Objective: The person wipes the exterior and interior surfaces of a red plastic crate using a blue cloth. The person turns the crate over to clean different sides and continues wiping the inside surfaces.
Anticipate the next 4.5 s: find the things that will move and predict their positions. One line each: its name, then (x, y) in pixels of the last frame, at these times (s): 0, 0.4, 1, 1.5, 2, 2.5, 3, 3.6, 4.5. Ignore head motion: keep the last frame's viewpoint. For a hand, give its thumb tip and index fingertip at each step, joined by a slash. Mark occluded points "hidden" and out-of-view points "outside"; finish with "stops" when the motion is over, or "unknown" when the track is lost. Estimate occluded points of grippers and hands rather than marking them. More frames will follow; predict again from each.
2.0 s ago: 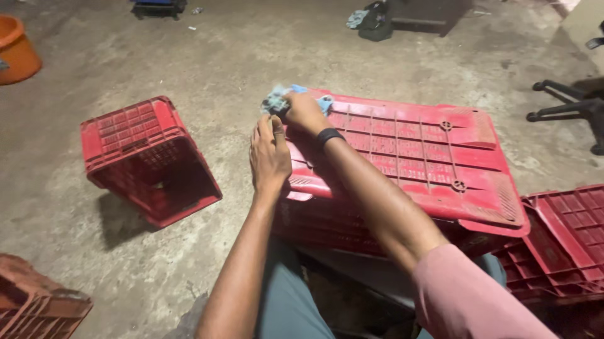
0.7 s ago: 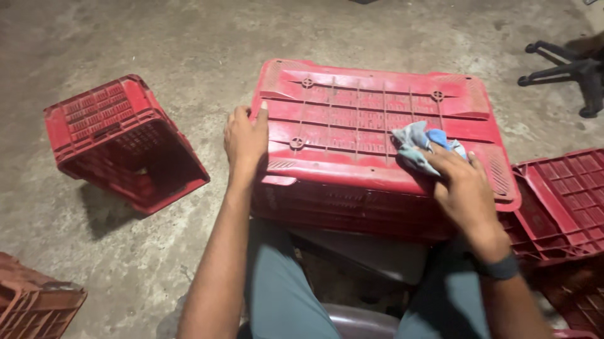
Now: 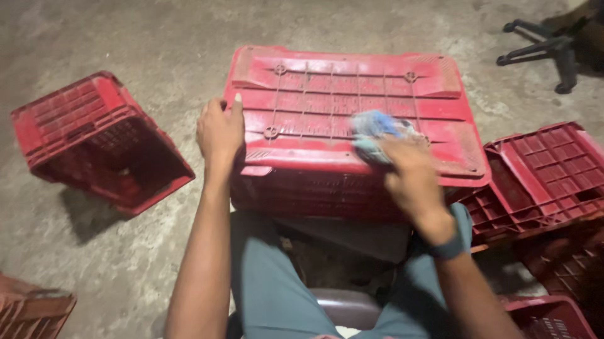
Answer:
blue cloth: (379, 134) (435, 112) (392, 90) (338, 96) (295, 83) (370, 57) (253, 66) (428, 60) (390, 96)
left hand: (237, 98)/(223, 101) (257, 106)/(232, 96) (262, 105)/(240, 94) (248, 103)/(240, 100) (225, 93)/(224, 99) (226, 94)/(227, 100) (224, 93)/(224, 98) (263, 105)/(261, 87) (272, 109)/(264, 97)
right hand: (398, 172)/(378, 142) (439, 141)/(432, 110) (402, 113)/(394, 101) (310, 109)/(307, 105) (296, 103)/(290, 99) (364, 75)/(360, 63) (241, 102)/(227, 84) (437, 85)/(424, 62) (386, 116)/(376, 96)

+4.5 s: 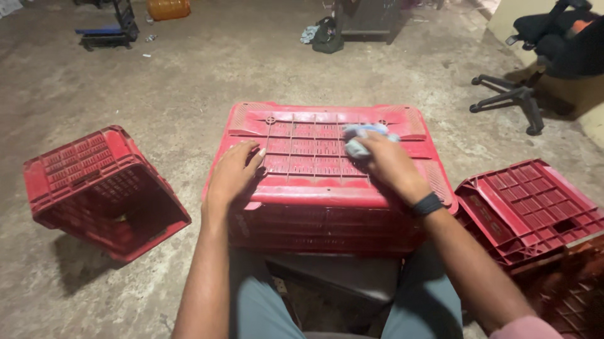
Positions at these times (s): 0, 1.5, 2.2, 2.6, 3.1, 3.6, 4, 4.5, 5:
red plastic crate: (328, 176) (333, 178) (322, 173) (324, 173) (319, 168) (318, 170) (323, 171) (321, 170) (316, 170)
blue cloth: (364, 140) hidden (460, 156) (434, 133) (405, 97) (422, 141) (408, 102) (429, 125) (433, 142)
left hand: (261, 154)/(254, 144) (211, 195)/(233, 186) (207, 129)/(219, 142) (254, 132)/(242, 125) (363, 189)/(350, 155) (360, 179)/(350, 156) stops
right hand: (362, 158)/(353, 141) (448, 210)/(438, 204) (449, 153)/(444, 155) (413, 156)/(411, 135) (391, 122)/(390, 98) (421, 166)/(407, 139) (405, 119)/(397, 99) (421, 144)/(427, 111) (420, 167)/(424, 136)

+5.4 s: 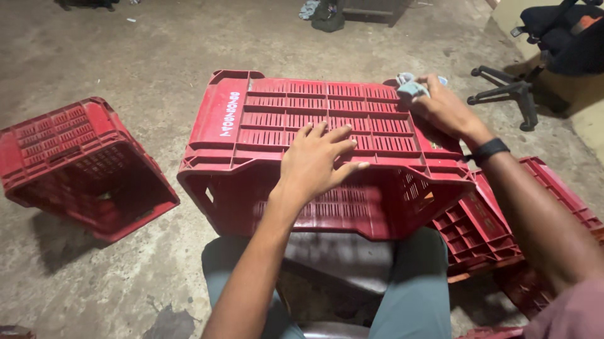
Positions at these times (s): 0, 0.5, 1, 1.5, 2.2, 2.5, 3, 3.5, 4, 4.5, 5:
blue cloth: (415, 87) (440, 146) (402, 165) (433, 155) (352, 153) (394, 149) (286, 153) (363, 153) (242, 151) (284, 155) (216, 152)
left hand: (362, 166)/(351, 146) (362, 165)/(347, 147) (344, 165)/(343, 119) (331, 169)/(311, 97) (240, 128)/(226, 108) (233, 117)/(221, 108) (228, 115)/(210, 102) (228, 114)/(210, 98) (188, 111)/(207, 90) (154, 106)/(190, 82) (163, 109)/(188, 86)
right hand: (415, 107)/(415, 101) (454, 163)/(441, 135) (356, 168)/(348, 133) (434, 181)/(419, 154) (356, 185)/(335, 158) (394, 182)/(388, 150) (289, 184)/(265, 159) (370, 187)/(361, 155) (239, 175)/(219, 154) (287, 183)/(267, 158) (224, 155)/(200, 145)

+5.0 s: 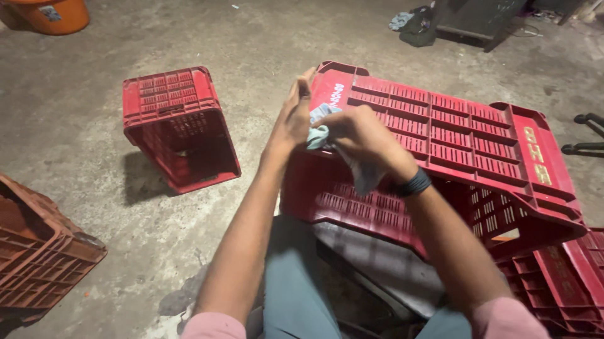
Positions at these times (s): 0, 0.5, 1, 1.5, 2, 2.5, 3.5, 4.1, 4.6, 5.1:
red plastic crate: (425, 168) (418, 167) (420, 160) (416, 164) (427, 162) (437, 165) (439, 163) (434, 166) (426, 166) (434, 175)
blue cloth: (328, 132) (346, 118) (375, 156) (348, 99) (381, 131) (353, 89) (352, 106) (335, 110) (461, 149) (391, 116)
left hand: (299, 82)/(313, 68) (310, 83)/(309, 67) (306, 80)/(307, 66) (325, 86)/(313, 63) (319, 74)/(313, 60) (318, 77)/(307, 63) (314, 71)/(307, 61) (311, 72)/(304, 62) (323, 78)/(317, 65) (350, 89)/(334, 79)
right hand: (334, 137)/(316, 122) (341, 76)/(341, 75) (335, 126)/(319, 115) (335, 74)/(333, 70) (327, 112)/(328, 116) (337, 80)/(346, 71) (351, 94)/(349, 97) (336, 120)/(320, 107) (475, 178)/(460, 146) (368, 139)/(364, 121)

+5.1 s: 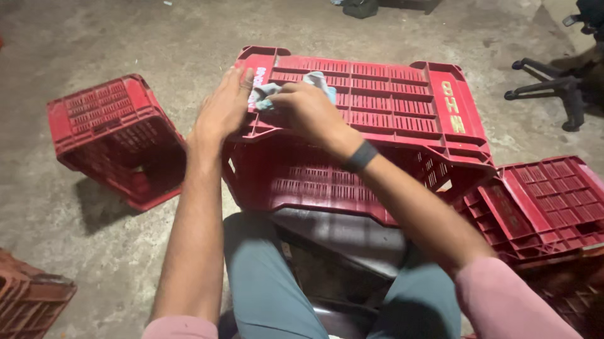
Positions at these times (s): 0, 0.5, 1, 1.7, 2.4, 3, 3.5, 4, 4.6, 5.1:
red plastic crate: (351, 139) (345, 139) (349, 136) (345, 138) (348, 137) (345, 134) (345, 134) (338, 135) stops
blue cloth: (293, 91) (412, 121) (301, 97) (412, 97) (303, 90) (417, 96) (376, 102) (374, 83) (354, 99) (372, 71)
left hand: (249, 72)/(238, 65) (248, 78)/(241, 79) (241, 71)/(241, 86) (247, 77)/(241, 81) (232, 72)/(236, 72) (284, 92)/(284, 75) (291, 79)/(281, 60) (285, 79)/(276, 65) (278, 79)/(274, 71) (278, 81)/(270, 76)
right hand: (278, 118)/(267, 101) (423, 144)/(409, 123) (269, 115)/(261, 99) (421, 117)/(407, 99) (274, 104)/(270, 87) (431, 106)/(420, 94) (322, 114)/(306, 90) (388, 105)/(374, 93) (291, 85)/(284, 66) (379, 94)/(369, 86)

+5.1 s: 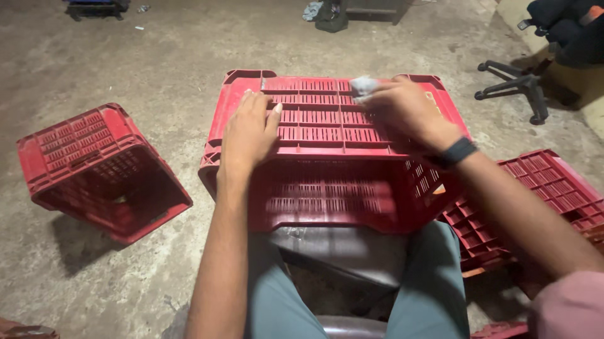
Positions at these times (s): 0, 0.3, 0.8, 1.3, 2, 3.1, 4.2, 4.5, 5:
blue cloth: (365, 89) (394, 93) (328, 98) (344, 99) (269, 83) (406, 102) (351, 124) (362, 122) (329, 128)
left hand: (276, 105)/(267, 100) (274, 103)/(264, 96) (271, 87)/(250, 77) (268, 91)/(252, 91) (265, 93)/(254, 100) (264, 105)/(255, 107) (253, 111)/(245, 102) (258, 106)/(248, 102) (256, 105)/(239, 99)
right hand: (374, 111)/(364, 104) (409, 94)/(398, 77) (273, 99)/(267, 92) (273, 105)/(254, 91) (270, 85)/(264, 81) (411, 92)/(403, 82) (370, 133)/(355, 127) (385, 140)/(365, 110) (350, 147)/(335, 136)

